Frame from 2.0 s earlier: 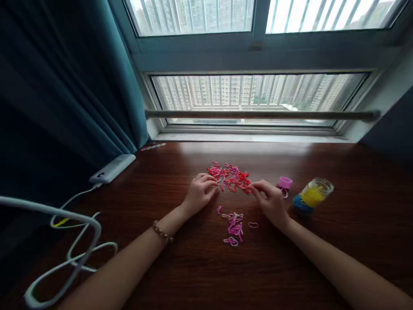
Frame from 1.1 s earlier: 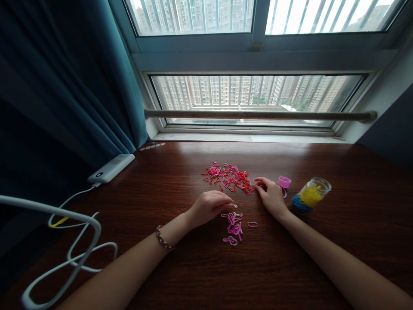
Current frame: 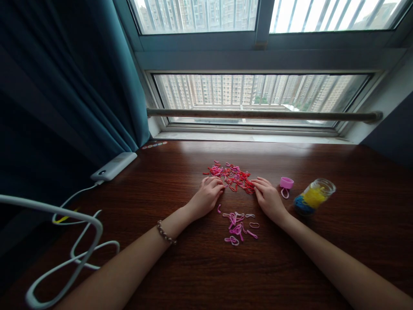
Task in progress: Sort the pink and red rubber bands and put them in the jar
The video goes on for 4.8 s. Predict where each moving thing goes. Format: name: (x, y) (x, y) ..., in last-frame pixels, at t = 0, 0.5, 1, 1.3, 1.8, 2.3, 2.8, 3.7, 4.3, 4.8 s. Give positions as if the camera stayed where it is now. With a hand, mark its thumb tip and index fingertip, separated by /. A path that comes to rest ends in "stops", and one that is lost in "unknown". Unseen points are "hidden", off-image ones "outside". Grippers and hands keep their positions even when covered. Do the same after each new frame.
bright pink rubber band: (223, 187) (221, 188) (232, 205) (230, 255) stops
pale pink rubber band: hidden (254, 184) (247, 192) (246, 195) hidden hidden hidden hidden hidden hidden
left hand: (221, 192)/(227, 190) (220, 189)/(221, 190) (229, 204)/(229, 202) (226, 196)/(230, 195) (226, 194)/(229, 180) (225, 194)/(228, 181) (228, 198)/(232, 194) (213, 182)/(216, 179) stops
right hand: (255, 188)/(248, 183) (255, 184)/(254, 183) (251, 188)/(250, 190) (247, 191)/(245, 194) unknown

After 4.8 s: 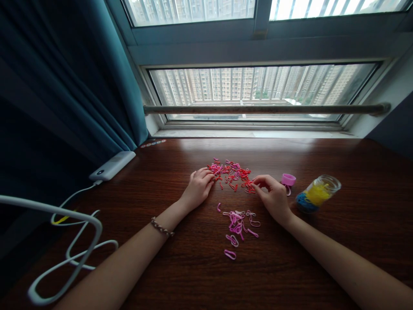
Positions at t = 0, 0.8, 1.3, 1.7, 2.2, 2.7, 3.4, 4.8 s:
pale pink rubber band: (214, 176) (209, 174) (230, 198) (237, 211) hidden hidden hidden hidden
left hand: (212, 182)/(217, 179) (207, 176)/(207, 176) (227, 201)/(227, 203) (233, 210)/(233, 212) (210, 180)/(210, 180) (207, 178)/(205, 177) (198, 169)/(199, 168) (220, 193)/(224, 194)
right hand: (254, 184)/(253, 184) (258, 179)/(257, 179) (249, 190)/(246, 187) (252, 190)/(249, 182) (253, 190)/(250, 181) (249, 203)/(243, 197) (248, 198)/(244, 196) (247, 190)/(245, 196)

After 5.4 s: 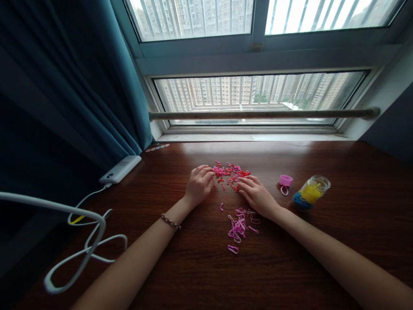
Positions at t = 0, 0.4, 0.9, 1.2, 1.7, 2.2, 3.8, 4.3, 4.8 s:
pink rubber band: hidden hidden hidden (213, 173) (221, 179) (237, 201) hidden hidden hidden
left hand: (212, 178)/(216, 176) (210, 176)/(217, 168) (212, 176)/(219, 171) (212, 175)/(214, 173) (220, 182)/(222, 180) (235, 204)/(238, 202) (215, 179)/(215, 167) (215, 179)/(216, 168) (214, 177)/(219, 169)
right hand: (241, 191)/(235, 185) (238, 186)/(234, 179) (249, 175)/(242, 173) (250, 174)/(246, 171) (251, 174)/(251, 169) (250, 174)/(251, 167) unknown

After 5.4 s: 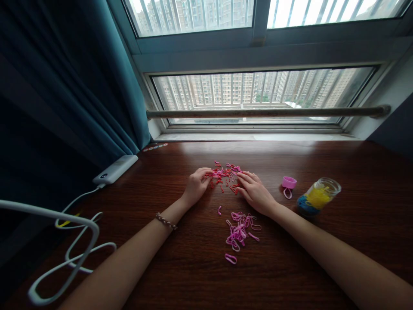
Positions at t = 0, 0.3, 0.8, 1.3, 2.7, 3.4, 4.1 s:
left hand: (212, 177)/(215, 174) (210, 175)/(207, 170) (210, 175)/(210, 169) (212, 176)/(210, 170) (210, 174)/(209, 172) (217, 179)/(217, 183) (218, 182)/(223, 174)
right hand: (237, 188)/(234, 176) (250, 176)/(243, 173) (250, 177)/(249, 176) (250, 176)/(248, 176) (250, 178)/(247, 177) (249, 178)/(246, 178) (236, 222)/(232, 221)

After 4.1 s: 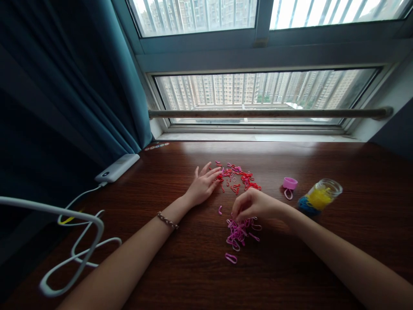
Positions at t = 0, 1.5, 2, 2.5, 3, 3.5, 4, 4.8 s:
left hand: (219, 181)/(224, 174) (239, 217)/(238, 217) (215, 175)/(213, 185) (231, 215)/(229, 211) (213, 177)/(213, 177) (214, 181)/(213, 182) (216, 181)/(214, 176) (211, 176)/(213, 176)
right hand: (237, 222)/(233, 220) (253, 177)/(251, 195) (239, 201)/(240, 215) (256, 173)/(252, 176) (252, 181)/(247, 176) (255, 177)/(253, 176) (255, 175)/(253, 174) (256, 173)/(251, 174)

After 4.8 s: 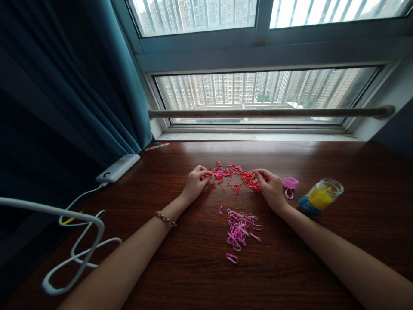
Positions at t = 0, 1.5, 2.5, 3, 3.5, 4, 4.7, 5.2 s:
left hand: (211, 176)/(214, 176) (217, 181)/(221, 179) (214, 179)/(215, 179) (211, 175)/(215, 174) (213, 180)/(212, 180) (210, 174)/(211, 175) (216, 176)/(216, 177) (245, 219)/(244, 220)
right hand: (256, 172)/(252, 174) (255, 172)/(248, 171) (246, 188)/(244, 202) (245, 187)/(244, 201) (245, 181)/(243, 192) (233, 176)/(233, 176) (246, 214)/(242, 212) (244, 174)/(238, 169)

